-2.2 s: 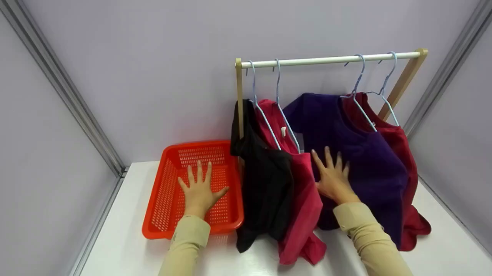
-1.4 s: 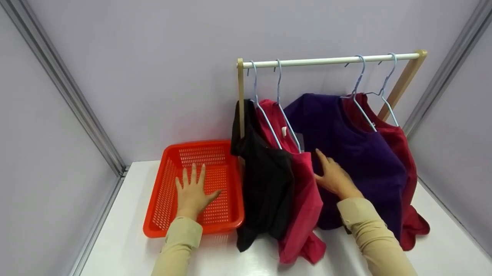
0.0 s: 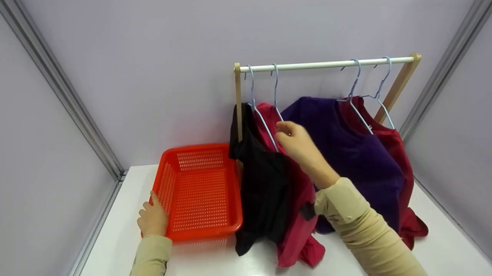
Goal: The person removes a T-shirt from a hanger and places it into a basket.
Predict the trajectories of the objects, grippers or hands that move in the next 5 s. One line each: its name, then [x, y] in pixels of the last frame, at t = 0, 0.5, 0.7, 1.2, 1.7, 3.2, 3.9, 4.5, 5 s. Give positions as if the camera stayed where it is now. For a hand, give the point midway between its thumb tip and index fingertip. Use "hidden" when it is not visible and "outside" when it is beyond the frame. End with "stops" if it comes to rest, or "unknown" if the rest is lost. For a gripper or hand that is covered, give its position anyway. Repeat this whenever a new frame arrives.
black T-shirt: [264, 186] [264, 185] [264, 186] [264, 181] [268, 177] [275, 186] [278, 196] [278, 209] [269, 211]
light blue wire hanger: [259, 116] [260, 115] [260, 116] [266, 109] [274, 108] [302, 136] [313, 153] [289, 170] [273, 171]
left hand: [159, 199] [156, 198] [156, 198] [155, 198] [156, 197] [166, 192] [195, 175] [236, 156] [247, 162]
right hand: [278, 129] [267, 132] [267, 131] [271, 126] [281, 128] [315, 166] [335, 179] [320, 186] [304, 185]

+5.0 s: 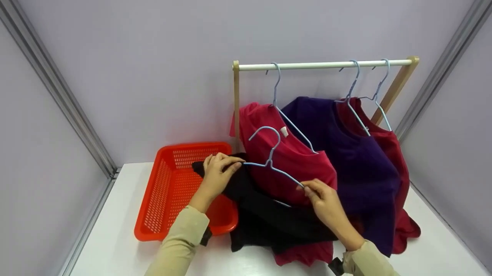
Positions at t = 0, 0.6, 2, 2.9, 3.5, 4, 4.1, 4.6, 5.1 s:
black T-shirt: [265, 211] [260, 210] [263, 207] [262, 207] [265, 210] [264, 217] [266, 219] [264, 218] [267, 222]
light blue wire hanger: [270, 170] [266, 167] [283, 177] [282, 177] [279, 166] [254, 164] [252, 165] [246, 162] [240, 151]
left hand: [244, 161] [241, 160] [205, 146] [195, 152] [211, 168] [261, 188] [265, 192] [259, 194] [267, 206]
right hand: [301, 185] [273, 165] [286, 179] [285, 189] [281, 180] [259, 179] [257, 179] [255, 177] [250, 161]

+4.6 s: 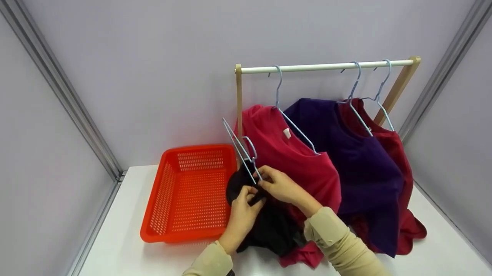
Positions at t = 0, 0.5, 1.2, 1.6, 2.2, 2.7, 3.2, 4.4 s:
black T-shirt: [268, 219] [271, 223] [273, 224] [272, 226] [273, 231] [273, 232] [268, 232] [268, 200]
light blue wire hanger: [249, 163] [243, 153] [244, 146] [243, 143] [246, 140] [257, 137] [278, 136] [296, 138]
left hand: [262, 195] [270, 207] [266, 221] [264, 229] [264, 238] [264, 229] [260, 222] [256, 173]
right hand: [258, 179] [254, 163] [254, 156] [253, 155] [255, 151] [271, 142] [292, 135] [310, 131]

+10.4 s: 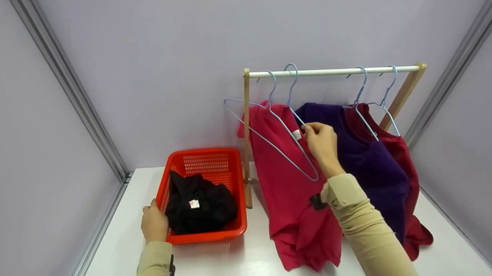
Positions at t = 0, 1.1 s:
light blue wire hanger: [295, 115] [310, 110]
right hand: [305, 126] [319, 123]

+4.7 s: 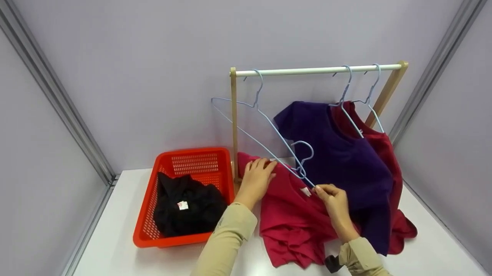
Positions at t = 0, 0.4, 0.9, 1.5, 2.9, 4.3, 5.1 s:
pink T-shirt: [292, 211] [292, 212] [291, 213] [292, 212] [304, 216] [304, 218] [297, 222]
light blue wire hanger: [303, 176] [301, 178] [300, 178] [304, 181] [330, 179] [329, 171] [306, 165]
left hand: [276, 167] [280, 166] [279, 166] [272, 160] [255, 156] [250, 166] [276, 177]
right hand: [313, 186] [313, 187] [300, 179] [307, 179] [332, 186] [334, 181] [306, 176]

